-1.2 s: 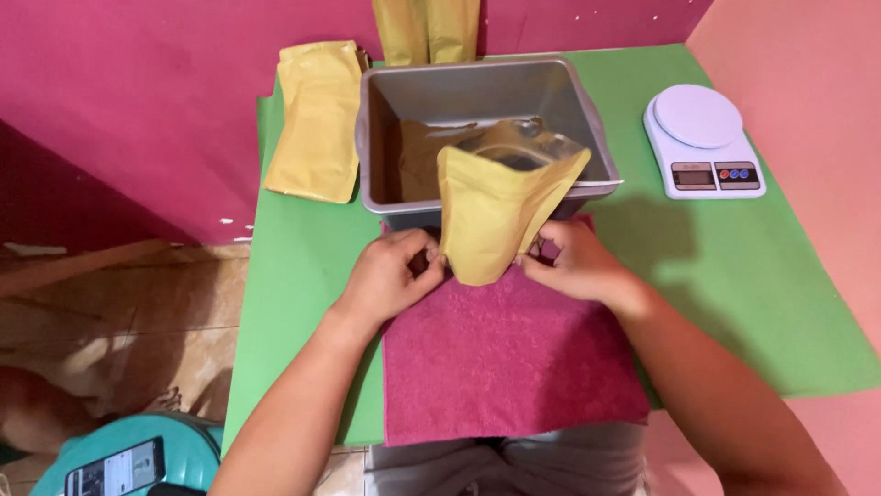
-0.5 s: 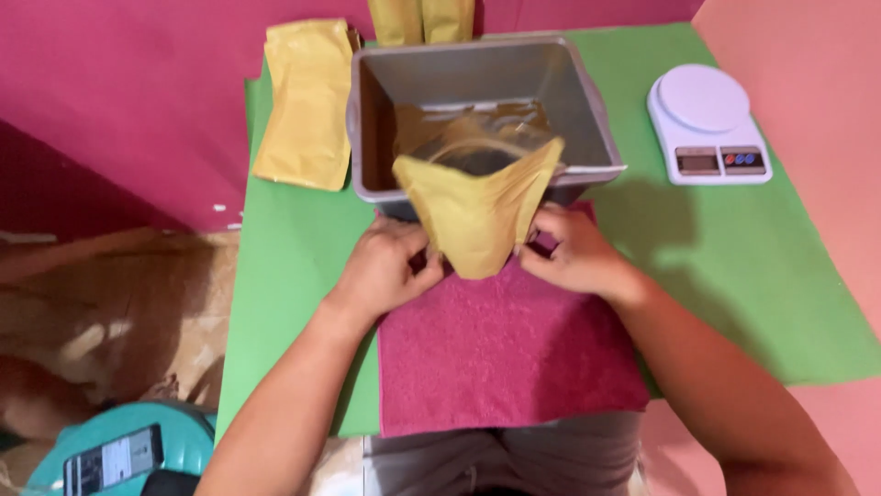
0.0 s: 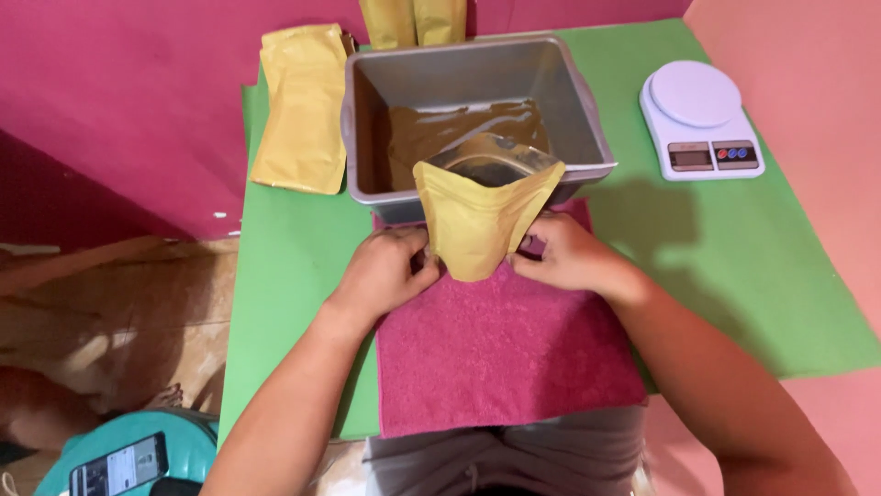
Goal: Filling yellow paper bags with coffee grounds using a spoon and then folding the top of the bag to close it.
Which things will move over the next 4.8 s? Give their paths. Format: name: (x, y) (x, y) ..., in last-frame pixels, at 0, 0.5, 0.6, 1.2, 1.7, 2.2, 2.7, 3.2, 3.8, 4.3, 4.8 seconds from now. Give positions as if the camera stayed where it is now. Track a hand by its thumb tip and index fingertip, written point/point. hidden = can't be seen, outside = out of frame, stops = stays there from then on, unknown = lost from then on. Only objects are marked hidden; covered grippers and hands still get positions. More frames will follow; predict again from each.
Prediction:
open yellow paper pouch: (482, 209) (479, 196) (477, 196) (480, 209) (481, 203) (515, 210) (493, 208) (490, 217) (517, 202) (493, 211) (489, 208)
left hand: (437, 264)/(422, 261) (436, 260)/(420, 261) (437, 257)/(420, 259) (437, 256)/(423, 249) (459, 284)/(437, 248) (466, 278)/(452, 219) (460, 284)/(443, 230) (461, 285)/(444, 232) (465, 289)/(449, 230) (465, 287)/(444, 236) (464, 287)/(443, 236)
right hand: (501, 266)/(508, 254) (508, 255)/(517, 247) (509, 254)/(520, 244) (503, 253)/(513, 229) (479, 288)/(478, 225) (487, 284)/(500, 205) (485, 287)/(484, 240) (478, 294)/(478, 243) (482, 285)/(489, 232) (487, 286)/(484, 244) (481, 282)/(476, 245)

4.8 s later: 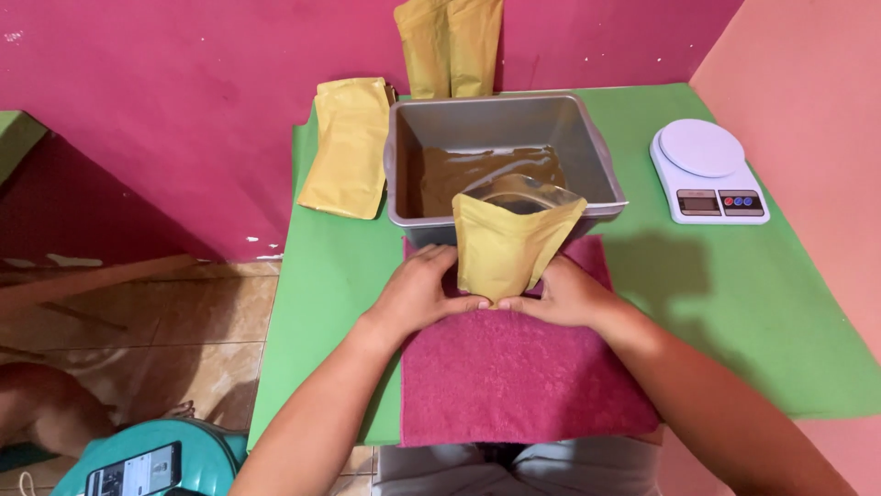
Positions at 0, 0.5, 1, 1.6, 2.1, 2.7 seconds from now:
open yellow paper pouch: (509, 240) (531, 245) (508, 243) stops

